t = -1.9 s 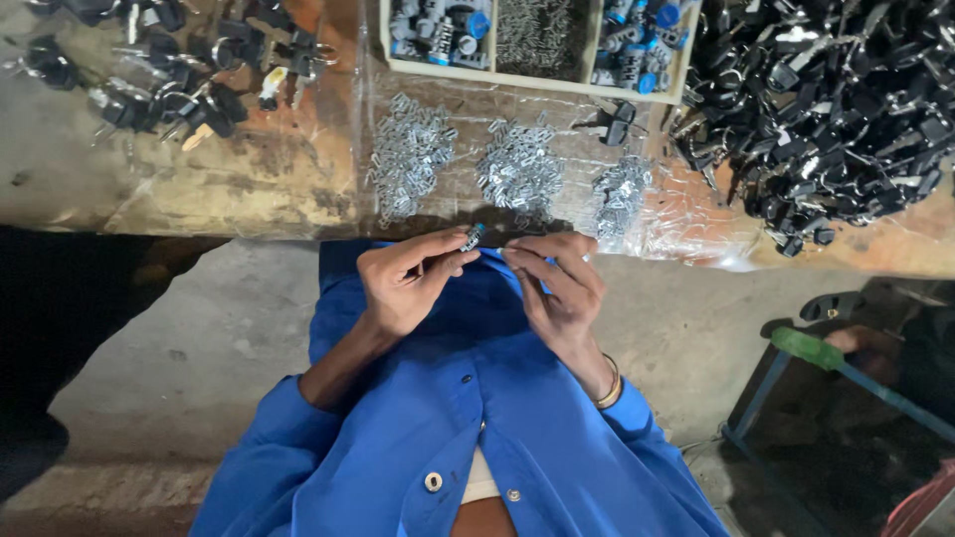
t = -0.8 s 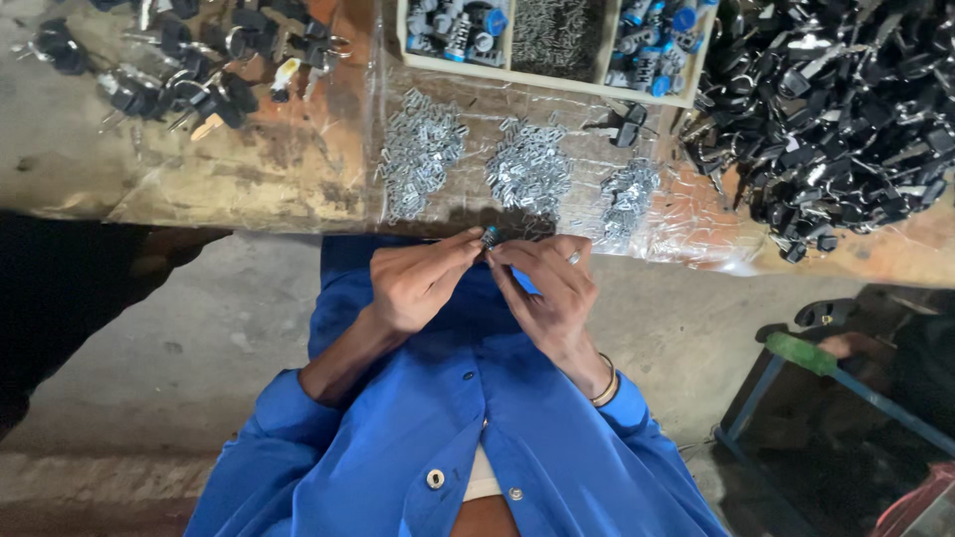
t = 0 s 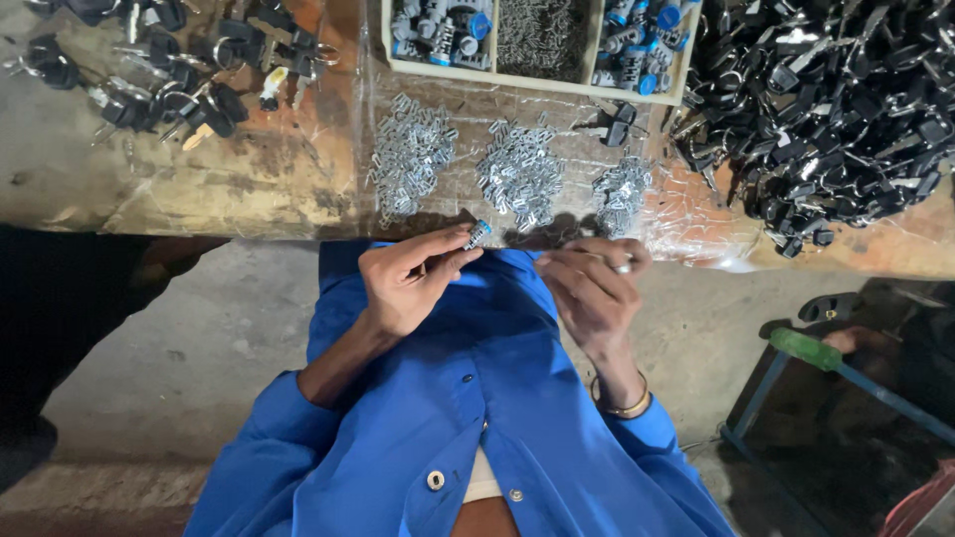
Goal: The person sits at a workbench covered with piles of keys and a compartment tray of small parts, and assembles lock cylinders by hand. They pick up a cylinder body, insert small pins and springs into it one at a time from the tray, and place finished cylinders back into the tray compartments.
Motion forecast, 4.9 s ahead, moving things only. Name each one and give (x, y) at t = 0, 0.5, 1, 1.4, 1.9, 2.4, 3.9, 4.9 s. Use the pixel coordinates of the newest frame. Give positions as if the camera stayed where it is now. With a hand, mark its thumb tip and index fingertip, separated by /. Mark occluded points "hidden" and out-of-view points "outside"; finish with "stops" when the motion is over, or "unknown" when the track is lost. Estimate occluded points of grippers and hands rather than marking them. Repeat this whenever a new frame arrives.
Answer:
lock cylinder with blue cap: (476, 236) (481, 244) (501, 275) (486, 246) (482, 248) (470, 248) hidden hidden
black-headed keys on a ring: (615, 124) (615, 124) (615, 124) (650, 233) (553, 245) (550, 254) hidden hidden
left hand: (468, 255)/(461, 234) (460, 263)/(467, 247) (498, 283)/(503, 264) (475, 250)/(485, 233) (476, 252)/(479, 236) (467, 245)/(468, 229) (543, 190)/(553, 152) (633, 107)/(652, 24)
right hand: (535, 271)/(542, 264) (481, 265)/(497, 248) (517, 282)/(522, 249) (648, 248)/(675, 223) (534, 256)/(542, 236) (507, 262)/(521, 242) (785, 157)/(803, 138) (849, 167)/(868, 153)

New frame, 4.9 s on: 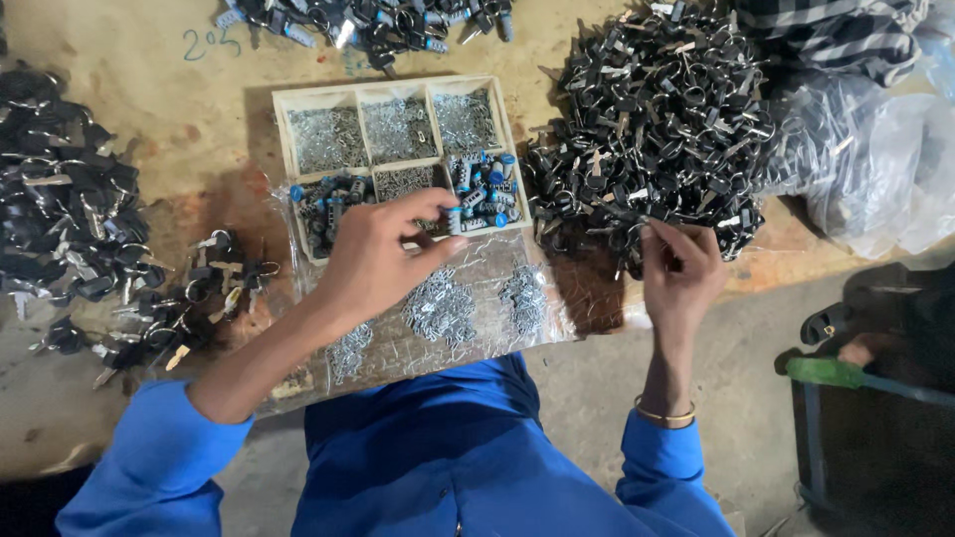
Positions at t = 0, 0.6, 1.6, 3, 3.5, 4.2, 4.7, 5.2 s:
lock cylinder with blue cap: (445, 222) (402, 217) (404, 218) (394, 207) (380, 196) stops
black-headed keys on a ring: hidden (636, 253) (695, 273) hidden hidden hidden hidden hidden
left hand: (462, 246)/(454, 198) (407, 232)/(407, 194) (402, 234)/(406, 203) (391, 223)/(389, 196) (375, 212)/(369, 188) (374, 207)/(367, 180) (375, 209)/(367, 185) (373, 207)/(365, 188)
right hand: (649, 232)/(655, 220) (641, 220)/(645, 237) (713, 223)/(719, 193) (492, 220)/(491, 204) (407, 203)/(407, 189) (400, 183)/(398, 171) (397, 193)/(387, 178) (405, 190)/(398, 177)

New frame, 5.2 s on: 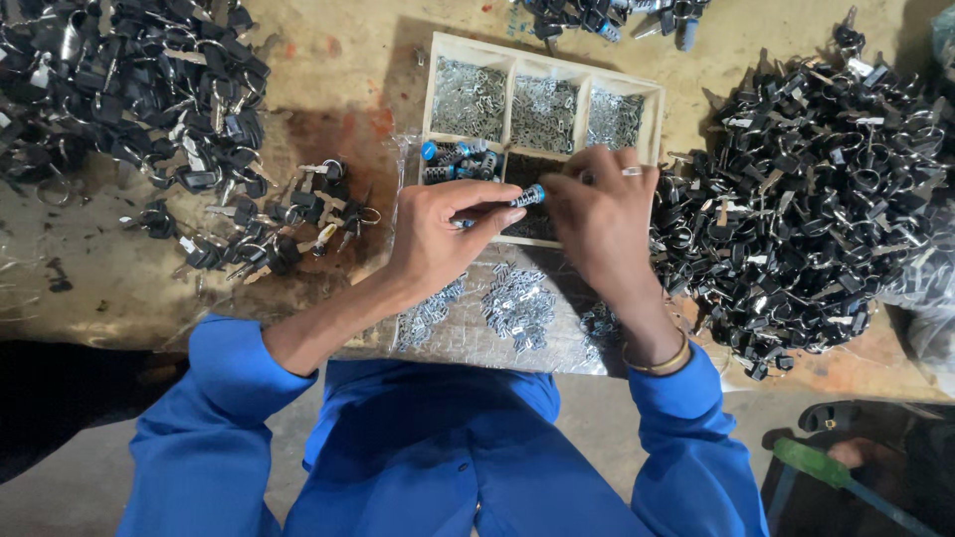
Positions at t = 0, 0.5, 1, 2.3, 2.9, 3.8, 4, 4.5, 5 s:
right hand: (547, 199)/(546, 184) (547, 193)/(551, 183) (535, 199)/(539, 192) (529, 205)/(533, 197) (528, 208)/(534, 197) (536, 205)/(538, 197) (552, 193)/(550, 183) (543, 193)/(545, 185) (530, 212)/(527, 198)

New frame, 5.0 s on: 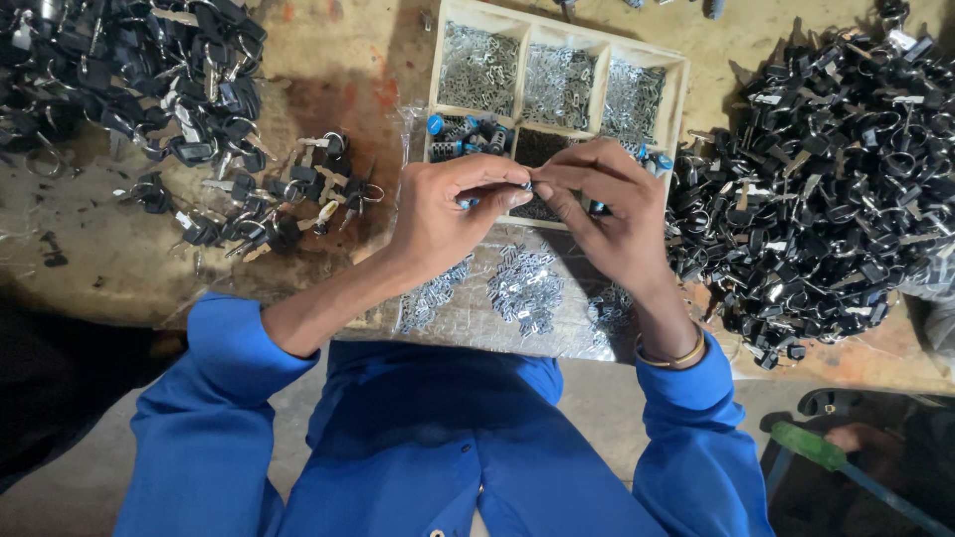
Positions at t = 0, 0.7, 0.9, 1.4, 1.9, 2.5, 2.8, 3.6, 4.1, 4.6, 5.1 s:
right hand: (543, 190)/(541, 175) (563, 165)/(569, 157) (550, 181)/(552, 170) (548, 182)/(552, 172) (562, 181)/(564, 165) (563, 190)/(555, 180) stops

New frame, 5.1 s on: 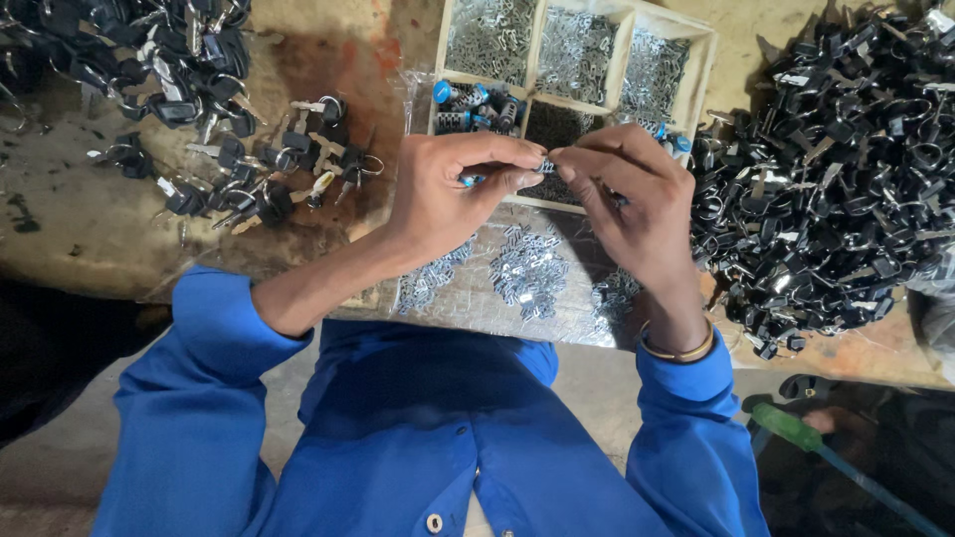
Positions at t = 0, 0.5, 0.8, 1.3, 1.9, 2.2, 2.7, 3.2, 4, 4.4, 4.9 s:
lock cylinder with blue cap: (548, 166) (554, 165) (551, 165) (542, 205) (404, 303) (416, 328) (479, 338) (486, 337) (468, 332) (491, 334) (493, 335)
left hand: (528, 170)/(538, 156) (525, 172)/(535, 155) (526, 173)/(529, 157) (523, 214)/(522, 188) (396, 310)/(386, 291) (406, 338)/(399, 320) (471, 350)/(467, 331) (476, 348)/(474, 332) (460, 346)/(456, 330) (479, 349)/(477, 331) (478, 352)/(479, 335)
right hand: (569, 166)/(563, 152) (584, 142)/(591, 112) (675, 133)/(684, 122) (639, 289)/(669, 313) (449, 328)/(467, 286) (449, 339)/(468, 302) (521, 337)/(523, 333) (502, 348)/(525, 332) (498, 351)/(496, 346) (508, 351)/(516, 331) (499, 350)/(520, 345)

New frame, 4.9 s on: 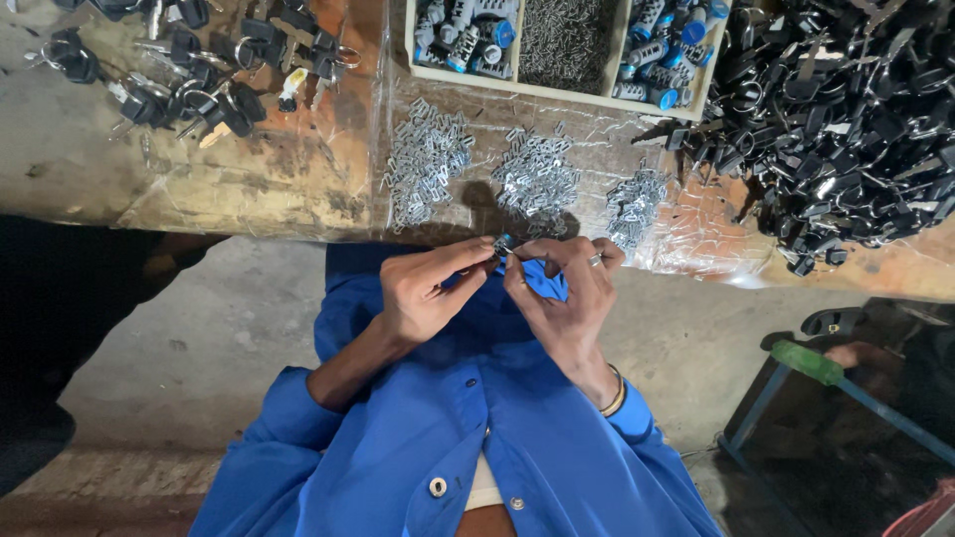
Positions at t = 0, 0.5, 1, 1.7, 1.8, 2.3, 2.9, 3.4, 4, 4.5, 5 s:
lock cylinder with blue cap: (500, 246) (500, 251) (499, 251) (499, 251) (500, 249) (500, 248) (501, 249) (501, 250) (497, 248) (467, 241) (435, 232)
left hand: (484, 266)/(484, 246) (490, 266)/(484, 246) (489, 267)/(485, 247) (490, 267)/(483, 246) (490, 267)/(483, 245) (488, 266)/(485, 245) (486, 269)/(486, 248) (490, 264)/(484, 246) (487, 264)/(483, 245) (457, 259)/(449, 245) (429, 249)/(417, 230)
right hand: (506, 262)/(528, 253) (589, 226)/(606, 203) (594, 233)/(601, 223) (579, 273)/(577, 259) (576, 273)/(576, 260) (513, 260)/(533, 252) (510, 261)/(534, 255) (568, 249)/(588, 223) (517, 271)/(521, 261) (474, 257)/(483, 232) (457, 261)/(463, 220)

